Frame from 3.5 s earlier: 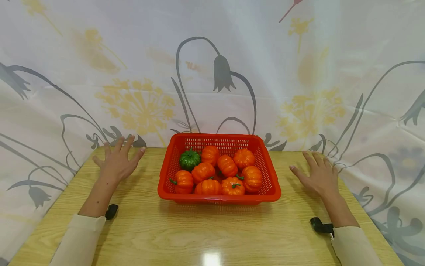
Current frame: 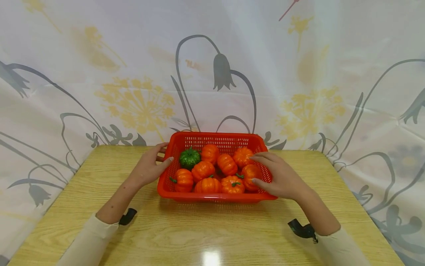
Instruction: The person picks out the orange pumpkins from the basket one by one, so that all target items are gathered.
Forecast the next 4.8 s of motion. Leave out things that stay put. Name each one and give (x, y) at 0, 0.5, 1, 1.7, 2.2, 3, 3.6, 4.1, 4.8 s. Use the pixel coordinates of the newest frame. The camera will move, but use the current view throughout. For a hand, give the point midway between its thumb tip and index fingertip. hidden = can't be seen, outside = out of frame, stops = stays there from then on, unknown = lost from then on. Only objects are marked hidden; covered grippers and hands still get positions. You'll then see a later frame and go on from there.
small orange pumpkin: (250, 176) (250, 176) (251, 178) (250, 178) (253, 176) (263, 161) (272, 152) (279, 148) (282, 149)
right hand: (252, 169) (245, 174) (247, 178) (249, 178) (252, 175) (264, 162) (274, 153) (281, 149) (284, 150)

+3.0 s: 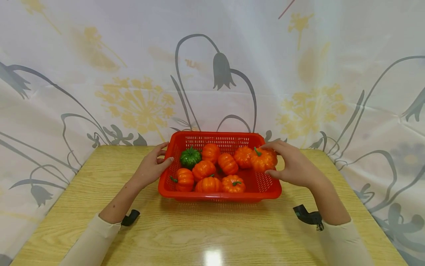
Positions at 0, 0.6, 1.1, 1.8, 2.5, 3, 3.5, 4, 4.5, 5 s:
small orange pumpkin: (264, 160) (272, 151) (280, 147) (283, 148) (278, 152) stops
right hand: (265, 161) (275, 152) (282, 148) (285, 149) (281, 154) (279, 155) (279, 156) (282, 149) (273, 146) (260, 152)

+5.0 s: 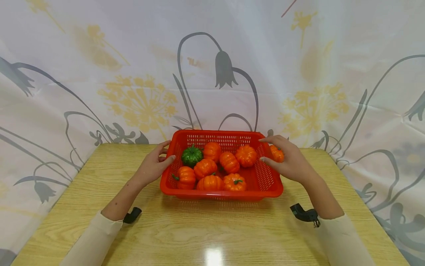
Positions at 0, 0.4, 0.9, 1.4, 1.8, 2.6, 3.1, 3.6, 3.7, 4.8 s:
small orange pumpkin: (234, 183) (234, 183) (234, 183) (234, 183) (234, 183) (234, 184) (235, 183) (238, 180) (239, 180) (258, 166)
right hand: (262, 151) (248, 162) (238, 172) (234, 182) (234, 183) (234, 184) (235, 184) (240, 180) (241, 179) (260, 164)

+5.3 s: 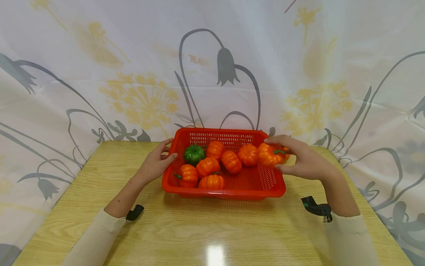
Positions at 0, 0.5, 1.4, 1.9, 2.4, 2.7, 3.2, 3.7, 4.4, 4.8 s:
small orange pumpkin: (271, 155) (281, 151) (297, 145) (304, 144) (305, 148) (303, 151) stops
right hand: (272, 155) (281, 150) (297, 144) (303, 142) (304, 147) (302, 149) (301, 151) (303, 146) (292, 140) (281, 142)

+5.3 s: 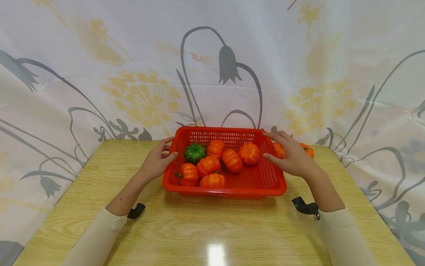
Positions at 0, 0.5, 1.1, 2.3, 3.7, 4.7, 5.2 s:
small orange pumpkin: (232, 160) (232, 160) (232, 160) (234, 163) (243, 162) (274, 155) (292, 146)
right hand: (265, 146) (246, 154) (232, 159) (234, 164) (246, 162) (276, 155) (295, 147)

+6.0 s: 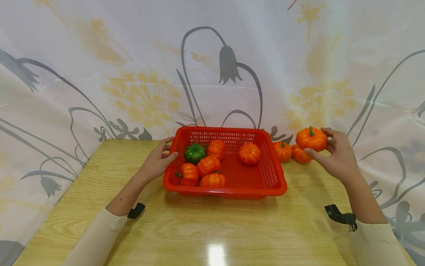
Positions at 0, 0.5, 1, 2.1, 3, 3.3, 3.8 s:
small orange pumpkin: (311, 140) (318, 140) (325, 144) (326, 154) stops
right hand: (315, 139) (321, 139) (328, 143) (330, 155) (332, 154) (333, 150) (323, 141)

